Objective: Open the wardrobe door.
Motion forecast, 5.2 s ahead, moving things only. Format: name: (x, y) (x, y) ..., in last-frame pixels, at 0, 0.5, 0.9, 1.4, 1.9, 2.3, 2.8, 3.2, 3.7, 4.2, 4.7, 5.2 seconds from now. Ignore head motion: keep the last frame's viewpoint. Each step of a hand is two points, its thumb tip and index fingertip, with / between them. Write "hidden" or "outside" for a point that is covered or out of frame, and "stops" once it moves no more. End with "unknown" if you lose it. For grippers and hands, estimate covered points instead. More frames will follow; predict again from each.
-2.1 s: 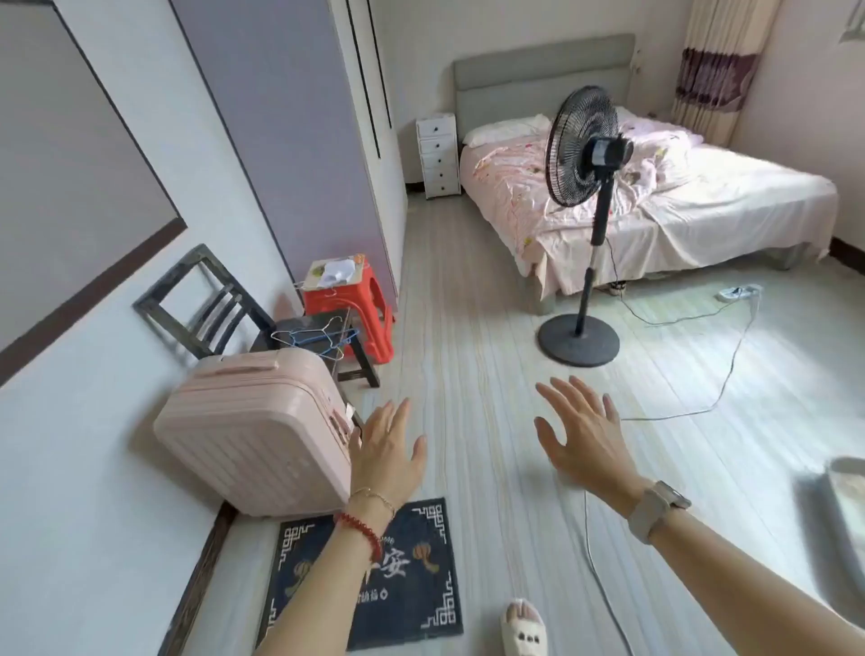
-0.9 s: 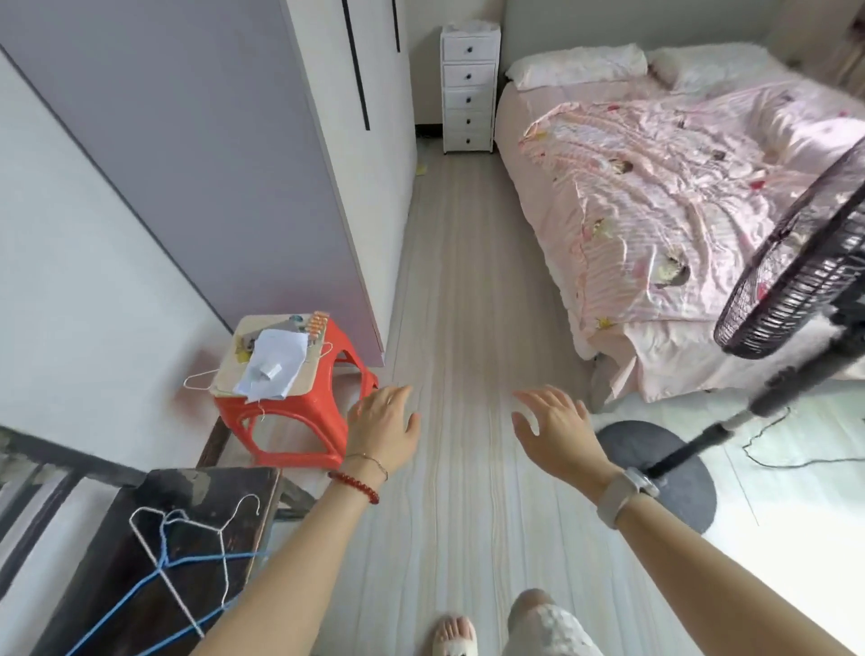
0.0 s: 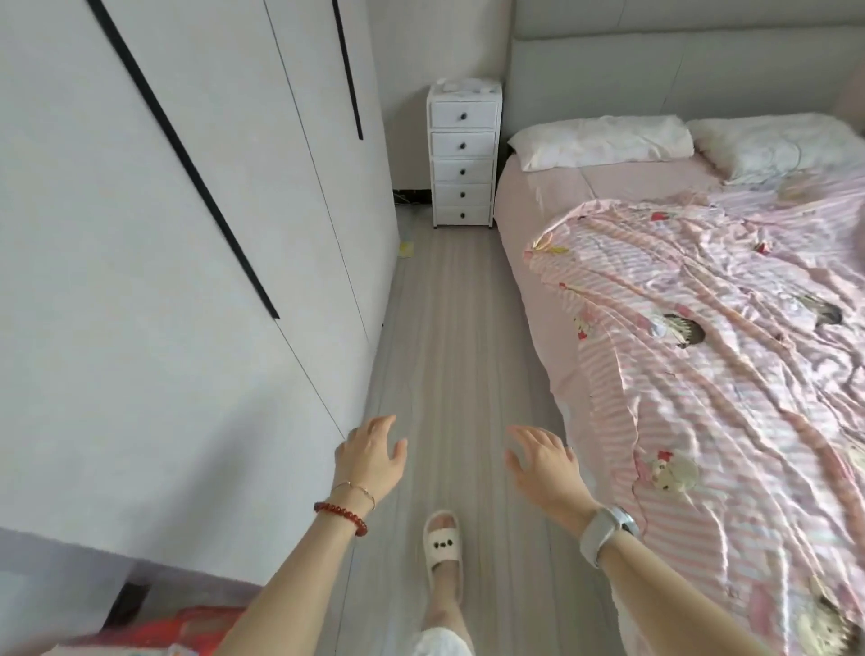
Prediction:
wardrobe door with long black handle: (122, 298) (122, 298) (122, 298) (122, 298) outside outside (195, 32) (128, 135) (235, 124) (235, 124) (235, 124) hidden
plain wardrobe door without handle: (254, 176) (254, 176) (254, 176) (254, 176) (254, 176) (254, 176) (254, 176) (254, 176) (254, 176) outside (230, 78) (372, 86)
left hand: (400, 436)/(391, 411) (411, 264)/(406, 258) (348, 214)/(335, 210) outside outside outside outside unknown
right hand: (510, 449)/(507, 429) (469, 269)/(471, 263) (390, 208)/(379, 205) outside outside (267, 56)/(227, 24) (444, 184)/(361, 88) (396, 363)/(320, 378) (244, 153)/(206, 155) (236, 84)/(202, 25) (318, 115)/(292, 53) (432, 83)/(411, 61)

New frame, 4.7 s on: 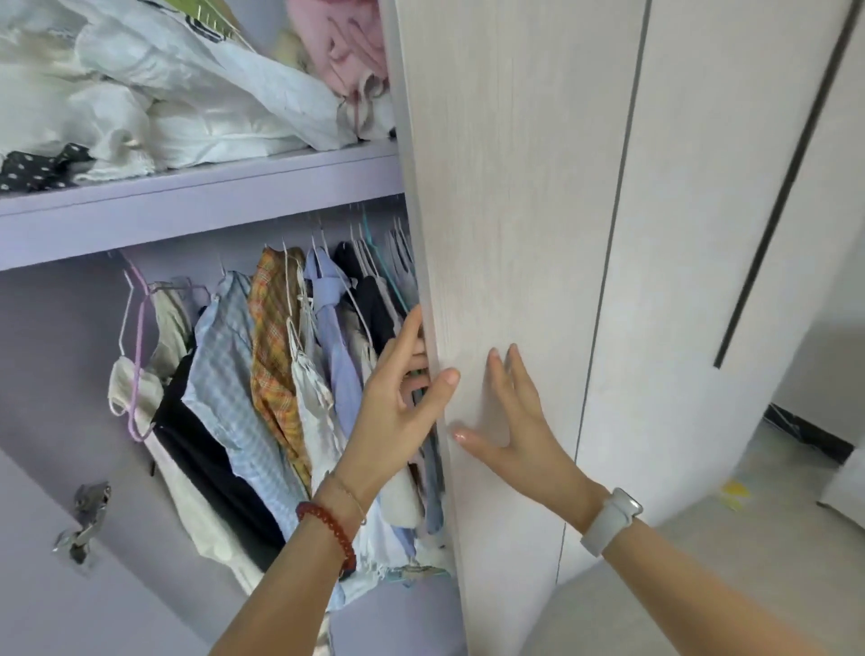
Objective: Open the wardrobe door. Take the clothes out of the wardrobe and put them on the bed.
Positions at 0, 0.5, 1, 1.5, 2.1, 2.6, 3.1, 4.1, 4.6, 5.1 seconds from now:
plain wardrobe door without handle: (511, 298) (712, 354) (692, 287) (726, 277) stops
blue and cream crochet top on a hanger: hidden (522, 339) (522, 339) (522, 339) (522, 339) (512, 325) (524, 343) outside hidden hidden
left hand: (459, 366)/(423, 299) (776, 421)/(788, 346) outside (694, 333)/(706, 310) (476, 269)/(479, 255) (480, 276)/(478, 272) (481, 279)/(481, 250) outside unknown
right hand: (454, 431)/(496, 345) (699, 483)/(697, 420) outside (783, 387)/(781, 333) (518, 272)/(520, 264) (501, 237)/(506, 246) (574, 318)/(577, 337) unknown

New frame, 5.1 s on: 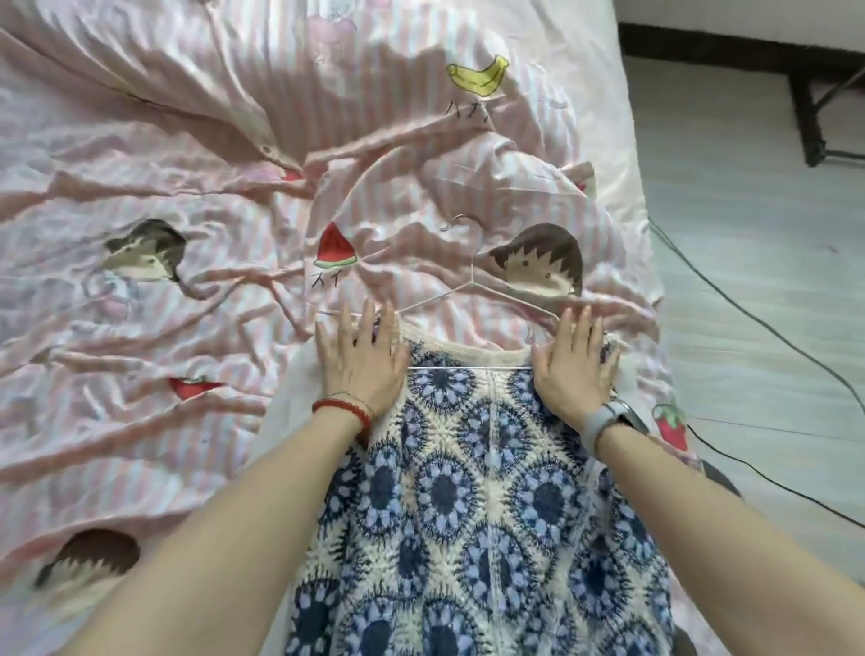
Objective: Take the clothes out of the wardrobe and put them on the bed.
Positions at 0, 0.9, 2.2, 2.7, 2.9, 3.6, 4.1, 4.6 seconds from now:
blue and cream crochet top on a hanger: (480, 514) outside stops

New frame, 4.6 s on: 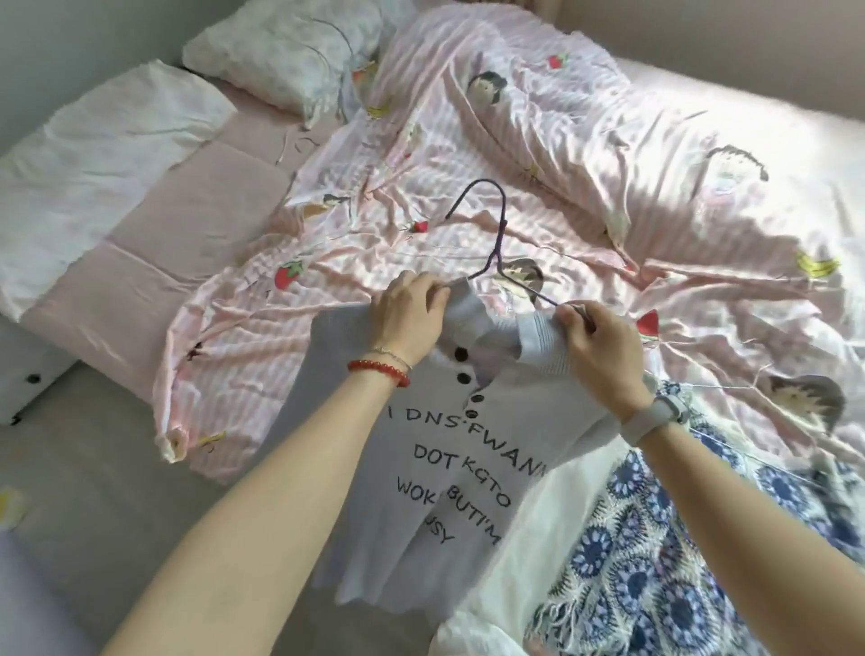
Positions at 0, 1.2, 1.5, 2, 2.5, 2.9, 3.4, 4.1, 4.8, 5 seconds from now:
grey lettered sweater on a purple hanger: (446, 453) (471, 408) stops
left hand: (439, 282)/(438, 283) (287, 490)/(282, 452) outside unknown
right hand: (563, 304)/(564, 313) (360, 447)/(355, 414) outside unknown

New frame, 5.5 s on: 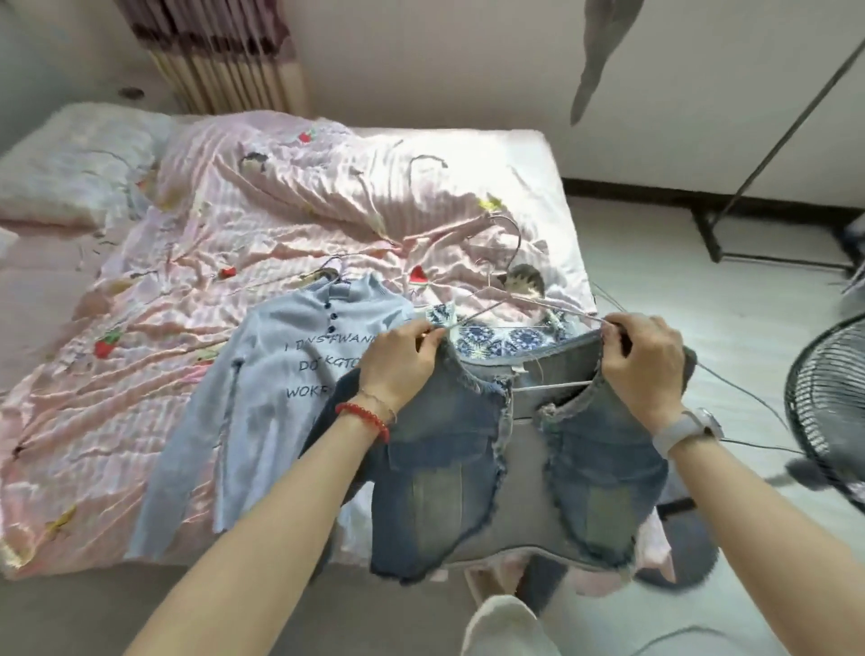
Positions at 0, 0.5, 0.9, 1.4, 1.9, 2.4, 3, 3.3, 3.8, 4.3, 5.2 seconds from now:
frayed denim jacket on a hanger: (507, 460) (515, 359) (505, 371) (261, 571) stops
left hand: (437, 324)/(435, 320) (459, 275)/(456, 275) (456, 313)/(453, 292) (347, 317)/(335, 299) outside unknown
right hand: (609, 328)/(607, 321) (551, 276)/(548, 277) (527, 304)/(533, 290) (422, 294)/(417, 279) outside unknown

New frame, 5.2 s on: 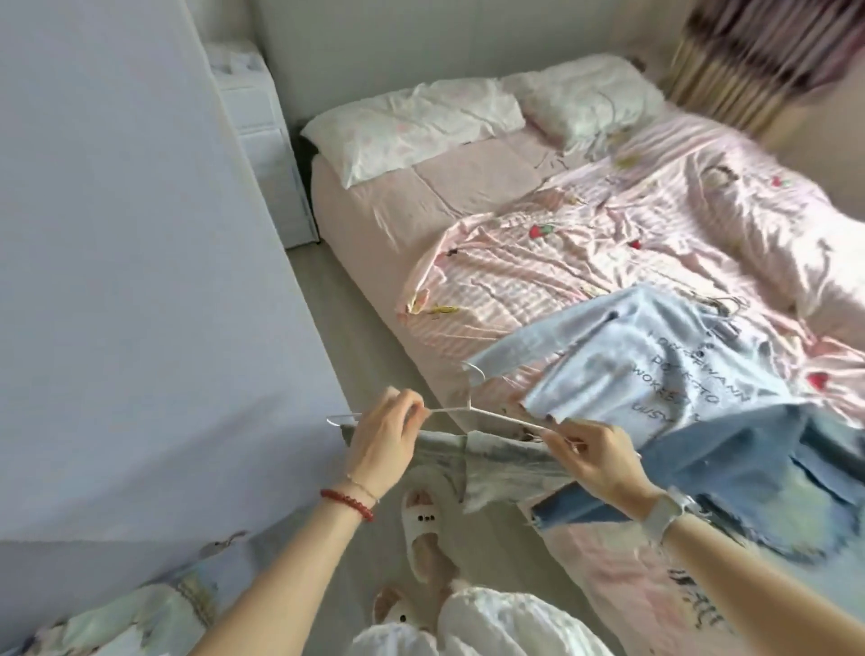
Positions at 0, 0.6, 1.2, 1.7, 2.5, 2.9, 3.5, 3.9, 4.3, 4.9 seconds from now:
camouflage trousers on a hanger: (480, 467) (464, 379) (480, 225) (555, 226) (552, 241) (561, 225) (561, 225) hidden hidden hidden
left hand: (422, 407)/(416, 414) (451, 242)/(445, 247) (524, 60)/(517, 65) (607, 163)/(607, 145) (553, 233)/(548, 217) (490, 277)/(479, 264) outside unknown
right hand: (543, 432)/(564, 454) (559, 268)/(551, 275) (603, 129)/(596, 132) (677, 160)/(672, 166) (619, 229)/(623, 217) (533, 263)/(529, 247) (223, 554)/(167, 537) outside unknown

